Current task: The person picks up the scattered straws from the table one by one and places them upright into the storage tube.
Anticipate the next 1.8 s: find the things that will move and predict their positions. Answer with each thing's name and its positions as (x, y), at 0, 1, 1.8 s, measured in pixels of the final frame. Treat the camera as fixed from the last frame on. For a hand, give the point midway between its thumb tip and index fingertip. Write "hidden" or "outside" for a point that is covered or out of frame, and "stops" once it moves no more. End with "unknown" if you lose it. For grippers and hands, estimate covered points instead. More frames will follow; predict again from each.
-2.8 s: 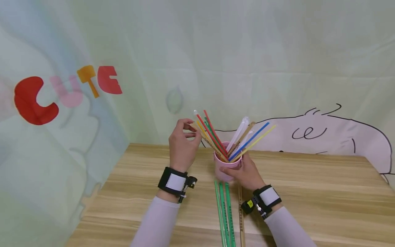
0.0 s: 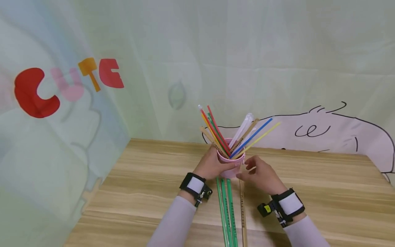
brown paper-wrapped straw: (243, 214) (248, 214) (263, 183)
right hand: (232, 169) (234, 193) (259, 155)

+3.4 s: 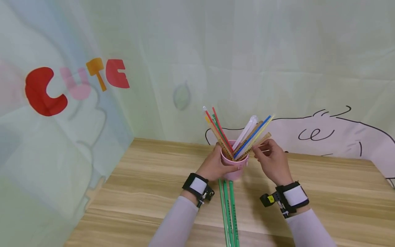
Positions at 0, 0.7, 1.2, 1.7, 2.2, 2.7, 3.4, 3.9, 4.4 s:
thin light green straw: (223, 213) (223, 213) (223, 213) (223, 213) (223, 213) (223, 213) (214, 217) (203, 196) (203, 148)
left hand: (228, 153) (228, 153) (225, 154) (226, 155) (214, 163) (215, 176) (212, 176) (194, 155) (174, 121)
right hand: (247, 145) (235, 147) (220, 153) stops

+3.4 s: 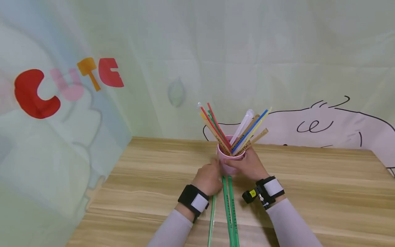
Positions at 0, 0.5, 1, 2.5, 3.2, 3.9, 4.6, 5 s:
thin light green straw: (213, 213) (201, 193) (198, 145) (210, 136) stops
left hand: (210, 173) (191, 153) (168, 119) (202, 130) (229, 148) stops
right hand: (217, 149) (217, 149) (217, 149) (219, 148) (221, 148) (221, 148) (221, 151) (230, 157)

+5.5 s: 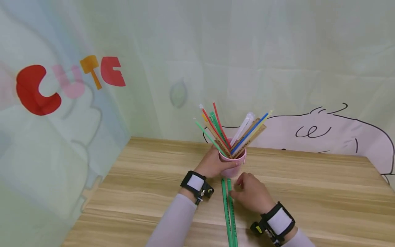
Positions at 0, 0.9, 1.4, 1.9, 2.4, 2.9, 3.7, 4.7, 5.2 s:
green paper-wrapped straw: (233, 214) (239, 213) (240, 211) (244, 208) (269, 188) (281, 139) (250, 138) (248, 144) (248, 144)
right hand: (226, 188) (225, 201) (225, 200) (230, 192) (250, 179) (274, 133) (244, 136) (244, 140) (229, 150)

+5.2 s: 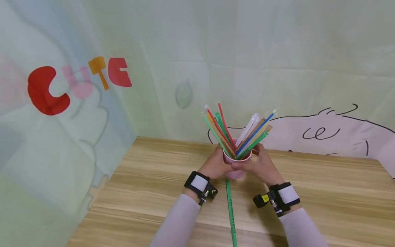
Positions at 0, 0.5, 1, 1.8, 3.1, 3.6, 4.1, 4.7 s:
green paper-wrapped straw: (231, 215) (231, 215) (231, 215) (231, 215) (211, 207) (209, 161) (212, 128) (219, 140)
left hand: (233, 152) (231, 154) (231, 153) (217, 167) (209, 191) (201, 152) (203, 123) (211, 138)
right hand: (234, 151) (226, 150) stops

